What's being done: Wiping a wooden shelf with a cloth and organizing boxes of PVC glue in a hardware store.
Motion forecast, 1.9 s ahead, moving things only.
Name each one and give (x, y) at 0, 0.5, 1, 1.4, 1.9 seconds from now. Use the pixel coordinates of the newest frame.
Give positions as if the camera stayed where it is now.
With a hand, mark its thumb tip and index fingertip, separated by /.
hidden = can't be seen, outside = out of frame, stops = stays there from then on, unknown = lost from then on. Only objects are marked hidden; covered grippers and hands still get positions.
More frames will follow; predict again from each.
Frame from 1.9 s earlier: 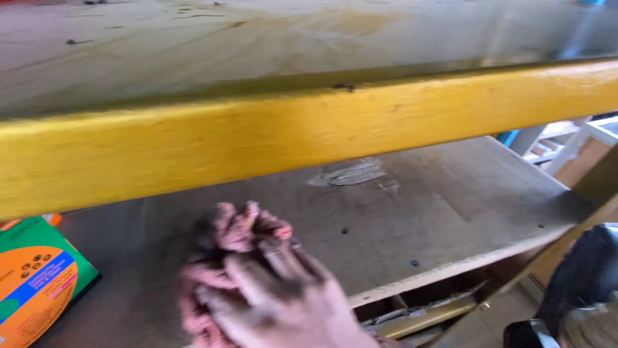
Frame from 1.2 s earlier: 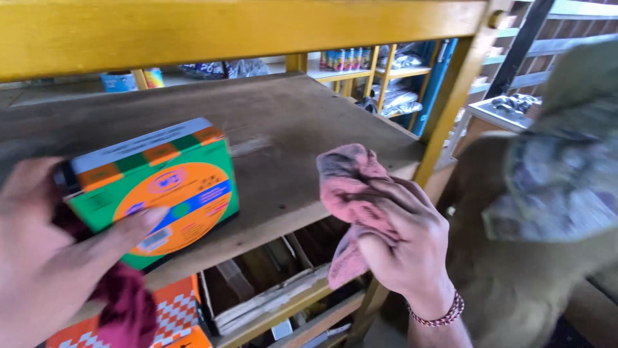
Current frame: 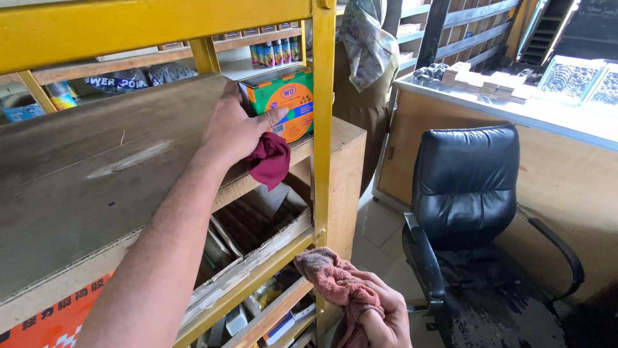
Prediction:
pink cloth: (338, 288) (333, 287) (323, 290) (322, 263) (133, 240)
maroon cloth: (268, 159) (273, 162) (273, 164) (263, 172) (48, 328)
left hand: (285, 109)/(258, 93) (297, 109)/(273, 93) (299, 120)/(278, 96) (278, 141)/(249, 105) (23, 269)/(15, 270)
right hand: (356, 306)/(335, 287) (354, 306)/(332, 287) (348, 310)/(326, 293) (345, 285)/(326, 255) (154, 276)/(141, 251)

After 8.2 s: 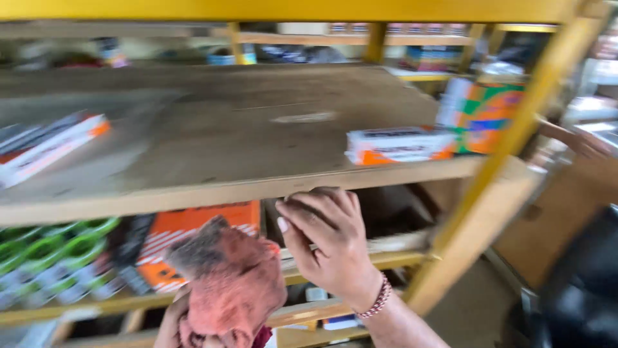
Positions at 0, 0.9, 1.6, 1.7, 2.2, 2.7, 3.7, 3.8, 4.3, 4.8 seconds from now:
pink cloth: (232, 282) (85, 303) outside outside (137, 76) (178, 105) stops
maroon cloth: (263, 337) outside (32, 321) (37, 299) (117, 175) (101, 107) stops
Isarplas PVC glue box: (56, 151) outside (27, 138) (37, 143) (136, 141) (207, 144) (292, 148) (291, 143) (385, 113) (398, 111)
left hand: (190, 292)/(213, 298) outside/(27, 328) outside outside (121, 107)/(106, 75) (199, 164)/(214, 117) (274, 161)/(281, 131) (273, 156)/(278, 129) (371, 125)/(362, 83) (391, 131)/(353, 36)
right hand: (285, 217)/(278, 208) outside (46, 170)/(44, 154) (56, 173)/(49, 153) (182, 144)/(169, 136) (263, 147)/(237, 144) (434, 161)/(435, 146) (434, 167)/(437, 152) (417, 146)/(443, 119) (418, 114)/(421, 96)

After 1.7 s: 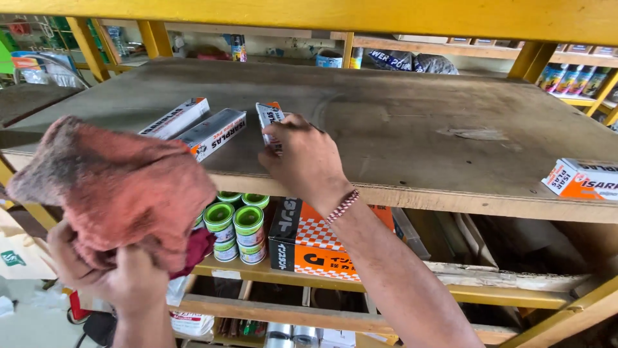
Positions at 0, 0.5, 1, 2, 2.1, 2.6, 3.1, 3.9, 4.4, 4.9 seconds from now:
pink cloth: (116, 193) (326, 76) (345, 105) stops
maroon cloth: (197, 249) (265, 158) (269, 98) stops
Isarplas PVC glue box: (271, 126) (355, 135) (416, 147) (480, 162) (483, 157) (608, 141) outside outside outside outside
left hand: (123, 247)/(95, 244) (320, 102)/(315, 73) (405, 165)/(407, 121) (457, 171)/(464, 143) (460, 166)/(468, 141) (590, 151)/(587, 105) outside (613, 155)/(577, 120) outside/(592, 124) (615, 156)/(590, 115)
right hand: (269, 152)/(265, 134) (385, 143)/(370, 134) (462, 158)/(436, 150) outside outside outside outside outside outside outside

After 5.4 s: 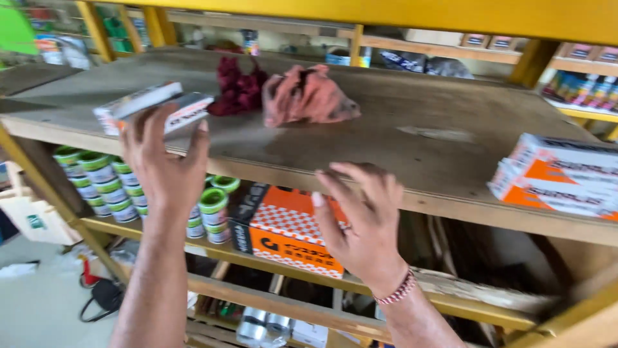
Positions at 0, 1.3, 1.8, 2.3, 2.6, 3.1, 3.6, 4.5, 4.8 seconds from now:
Isarplas PVC glue box: (174, 114) (362, 152) (454, 185) (470, 183) (507, 163) (494, 185) (566, 131) outside outside
Isarplas PVC glue box: (135, 104) (343, 120) (405, 141) stops
left hand: (200, 125)/(177, 107) (320, 145)/(315, 120) (365, 133)/(375, 121) (396, 183)/(394, 144) (431, 204)/(410, 148) (439, 221)/(439, 186) (474, 165)/(459, 125) (567, 135)/(555, 89) (566, 133)/(552, 89)
right hand: (317, 195)/(319, 177) (388, 171)/(414, 144) (465, 216)/(512, 194) (486, 223)/(532, 185) (520, 226)/(559, 206) (532, 240)/(613, 177) outside outside outside

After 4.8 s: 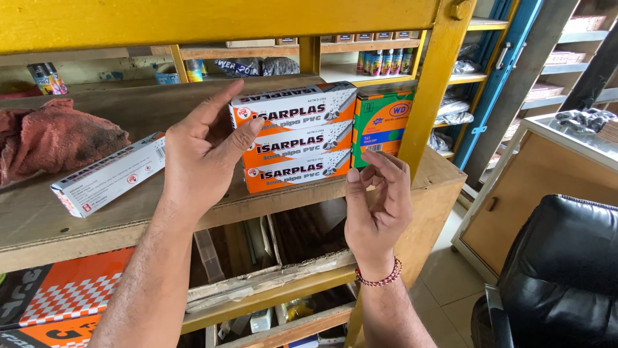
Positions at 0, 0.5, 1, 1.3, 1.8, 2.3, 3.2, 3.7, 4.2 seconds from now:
Isarplas PVC glue box: (111, 176) (111, 176) (111, 176) (122, 167) (137, 181) (125, 119) (202, 79) (268, 73) (291, 74)
left hand: (258, 123)/(241, 83) (255, 125)/(234, 82) (89, 193)/(29, 150) (99, 201)/(69, 161) (103, 207)/(98, 185) (55, 145)/(65, 130) (155, 120)/(140, 103) (222, 108)/(217, 79) (240, 93)/(233, 49)
right hand: (354, 173)/(366, 157) (345, 173)/(357, 159) (347, 181)/(357, 167) (320, 188)/(330, 170) (322, 197)/(330, 179) (321, 201)/(331, 184) (320, 122)/(327, 98) (329, 94)/(337, 60) (366, 94)/(387, 54)

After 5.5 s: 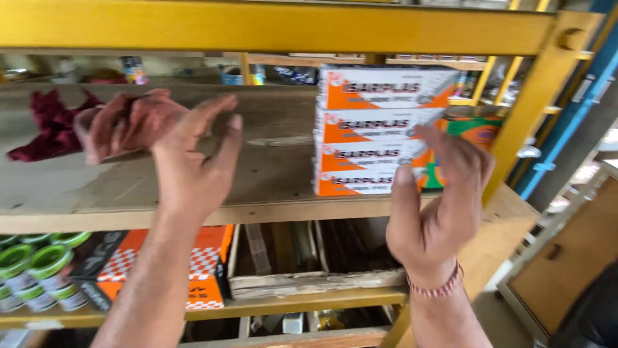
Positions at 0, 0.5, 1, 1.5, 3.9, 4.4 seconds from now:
pink cloth: (130, 124) (130, 124) (134, 122) (91, 176) (122, 201) outside
maroon cloth: (50, 126) (39, 116) (44, 125) outside outside outside
left hand: (234, 121)/(234, 99) (58, 143)/(59, 111) (61, 151)/(74, 149) outside unknown
right hand: (409, 167)/(426, 139) (177, 181)/(172, 142) (59, 132)/(108, 100) (52, 199)/(45, 172) (82, 176)/(80, 191) outside

